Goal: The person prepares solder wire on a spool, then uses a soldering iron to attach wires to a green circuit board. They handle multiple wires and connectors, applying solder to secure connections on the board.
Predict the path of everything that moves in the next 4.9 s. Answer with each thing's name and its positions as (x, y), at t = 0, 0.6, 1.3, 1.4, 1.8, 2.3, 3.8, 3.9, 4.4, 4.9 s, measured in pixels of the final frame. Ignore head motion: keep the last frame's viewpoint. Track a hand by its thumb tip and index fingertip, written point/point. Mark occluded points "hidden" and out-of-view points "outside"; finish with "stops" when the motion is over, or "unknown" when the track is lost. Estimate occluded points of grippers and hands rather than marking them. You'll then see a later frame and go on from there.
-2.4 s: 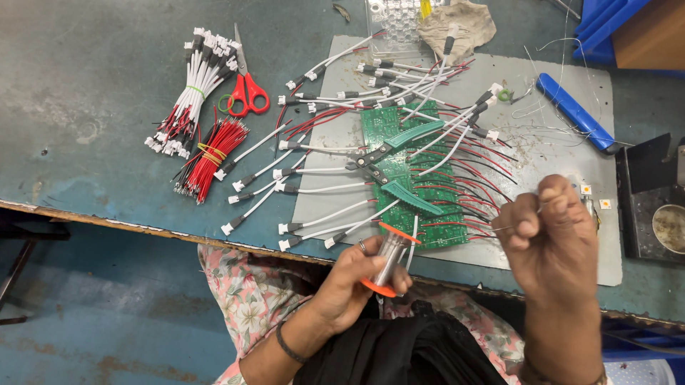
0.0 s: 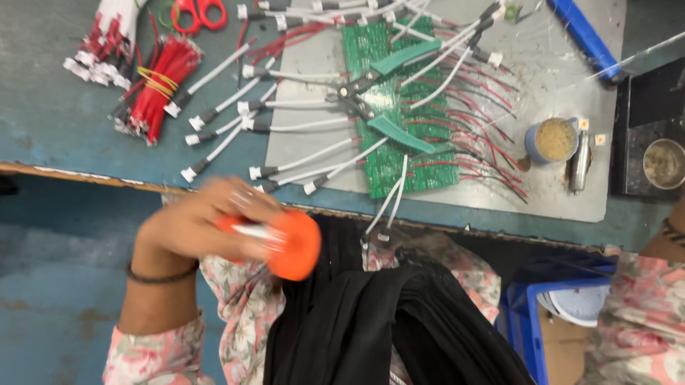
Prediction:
orange spool of solder wire: (268, 237) (246, 168) (125, 161) (134, 174) (166, 191) (229, 181) (207, 197) (235, 185) (317, 177) (312, 172)
left hand: (273, 243)/(281, 227) (259, 178)/(255, 160) (142, 167)/(117, 144) (147, 177)/(129, 163) (179, 194)/(182, 169) (207, 184)/(236, 162) (210, 195)/(220, 179) (242, 190)/(245, 167) (322, 178)/(324, 167) (302, 161)/(313, 163)
right hand: outside (556, 160)/(562, 146) (446, 4)/outside (428, 3)/outside (359, 19)/outside (231, 195)/(212, 172) (424, 228)/(397, 214) (515, 124)/(489, 111) (383, 169)/(385, 142) (357, 166)/(367, 159)

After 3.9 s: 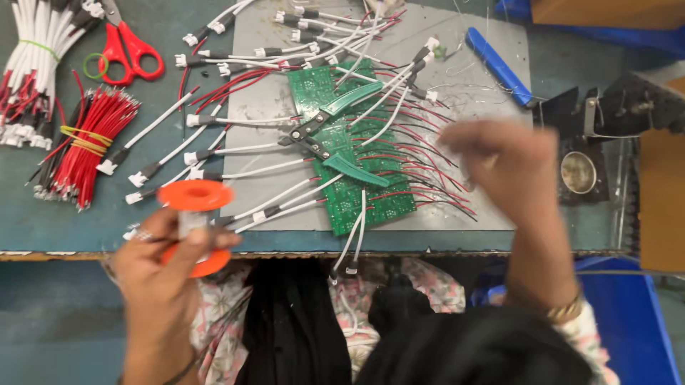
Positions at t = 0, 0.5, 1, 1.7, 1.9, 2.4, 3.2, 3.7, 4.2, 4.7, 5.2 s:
orange spool of solder wire: (195, 227) (289, 212) (283, 207) (315, 268) (265, 197) (293, 263) (195, 189) (170, 228) (249, 200) (256, 205) (235, 213)
left hand: (204, 232)/(204, 205) (297, 213)/(295, 200) (273, 197)/(283, 197) (317, 250)/(331, 255) (276, 192)/(275, 183) (294, 257)/(301, 240) (242, 201)/(227, 187) (122, 244)/(192, 217) (222, 195)/(252, 194) (223, 195)/(272, 193) (209, 197)/(257, 204)
right hand: (470, 150)/(448, 139) (359, 201)/(360, 175) (336, 201)/(345, 193) (333, 154)/(342, 152) (367, 168)/(368, 171) (378, 111)/(373, 121) (511, 35)/(499, 63) outside/(499, 17) (281, 173)/(284, 154) (293, 195)/(311, 197) (331, 166)/(347, 176)

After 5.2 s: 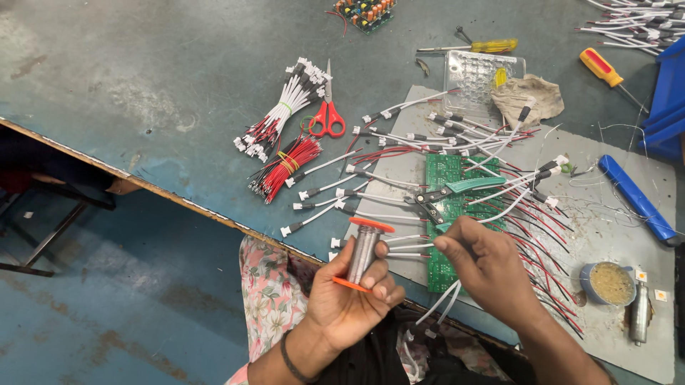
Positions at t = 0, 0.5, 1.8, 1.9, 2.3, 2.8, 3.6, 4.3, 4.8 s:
orange spool of solder wire: (363, 255) (379, 252) (386, 266) (392, 267) (401, 267) (406, 265) (408, 289) (399, 256) (400, 252)
left hand: (349, 240)/(380, 252) (391, 255)/(374, 261) (376, 245)/(398, 258) (383, 248)/(401, 261) (388, 246)/(402, 263) (405, 243)/(408, 257) (409, 306)/(419, 279) (404, 264)/(398, 246) (400, 268)/(404, 258)
right hand: (438, 241)/(450, 253) (428, 211)/(453, 218) (460, 252)/(455, 232) (447, 258)/(433, 238) (427, 259)/(413, 237) (426, 261)/(427, 242) (423, 252)/(422, 247) (420, 270)/(414, 237) (424, 249)/(427, 231)

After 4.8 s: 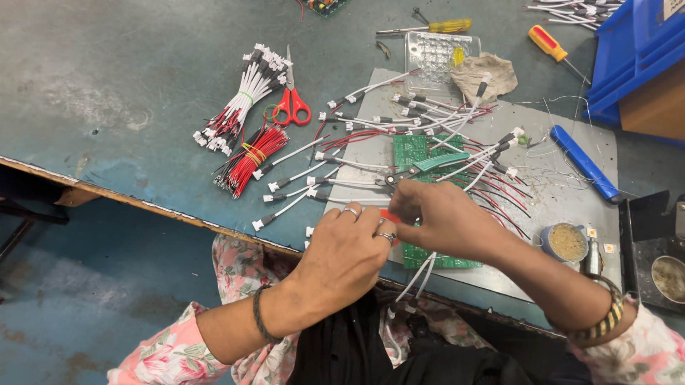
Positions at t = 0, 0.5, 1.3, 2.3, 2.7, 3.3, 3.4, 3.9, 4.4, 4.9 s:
orange spool of solder wire: (372, 233) (374, 234) (349, 223) (373, 233) (368, 229) (374, 226) (369, 222) (367, 223) (368, 223) (379, 233)
left hand: (374, 249)/(377, 239) (378, 247)/(381, 230) (353, 237)/(349, 219) (378, 237)/(365, 229) (379, 233)/(372, 225) (376, 230)/(365, 225) (364, 220)/(360, 218) (334, 202)/(348, 212) (332, 207)/(347, 221) (344, 227)/(357, 239)
right hand: (396, 229)/(398, 210) (388, 231)/(388, 212) (426, 207)/(406, 195) (445, 232)/(437, 193) (392, 242)/(382, 199) (412, 227)/(387, 197) (420, 226)/(392, 197) (414, 228)/(390, 194) (409, 227)/(390, 191) (408, 231)/(410, 203)

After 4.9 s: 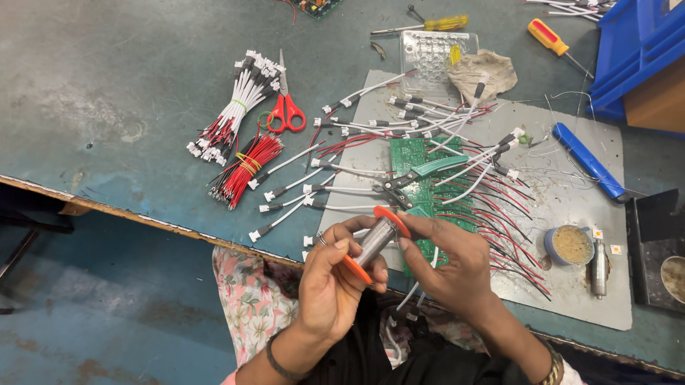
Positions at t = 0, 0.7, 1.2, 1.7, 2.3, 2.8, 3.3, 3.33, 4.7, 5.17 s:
orange spool of solder wire: (375, 245) (376, 247) (374, 250) (373, 245) (376, 245) (382, 240) (400, 277) (400, 275) (364, 229) (370, 285)
left hand: (338, 240)/(352, 252) (347, 251)/(356, 257) (340, 259)/(350, 263) (340, 249)/(349, 257) (352, 246)/(354, 257) (379, 241)/(368, 217) (397, 261)/(409, 249) (396, 259)/(405, 247) (366, 238)/(361, 239) (364, 264)/(362, 260)
right hand: (405, 241)/(405, 214) (404, 237)/(403, 214) (399, 236)/(404, 212) (402, 236)/(405, 198) (399, 234)/(401, 200) (408, 233)/(407, 204) (426, 211)/(430, 196) (436, 208)/(439, 194) (527, 139)/(526, 151) (565, 105)/(570, 124)

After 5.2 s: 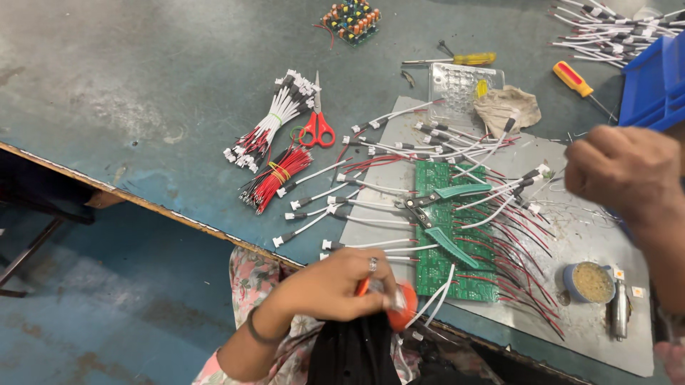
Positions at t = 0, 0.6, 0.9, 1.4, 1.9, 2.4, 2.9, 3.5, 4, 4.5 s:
orange spool of solder wire: (385, 299) (354, 228) (383, 255) (401, 281) (380, 273) (360, 235) (326, 213) (383, 262) (357, 227) (346, 224)
left hand: (381, 278)/(380, 274) (348, 224)/(348, 221) (384, 268)/(382, 257) (394, 302)/(394, 292) (384, 276)/(378, 271) (355, 237)/(349, 232) (330, 215)/(321, 211) (385, 274)/(380, 266) (365, 236)/(357, 231) (356, 232)/(347, 229)
right hand: (587, 148)/(591, 167) (591, 142)/(594, 153) (553, 158)/(539, 139) (424, 260)/(407, 254) (461, 262)/(442, 249) (475, 274)/(460, 267) (479, 280)/(467, 278) (438, 258)/(400, 202) (435, 282)/(423, 272) (450, 297)/(444, 296)

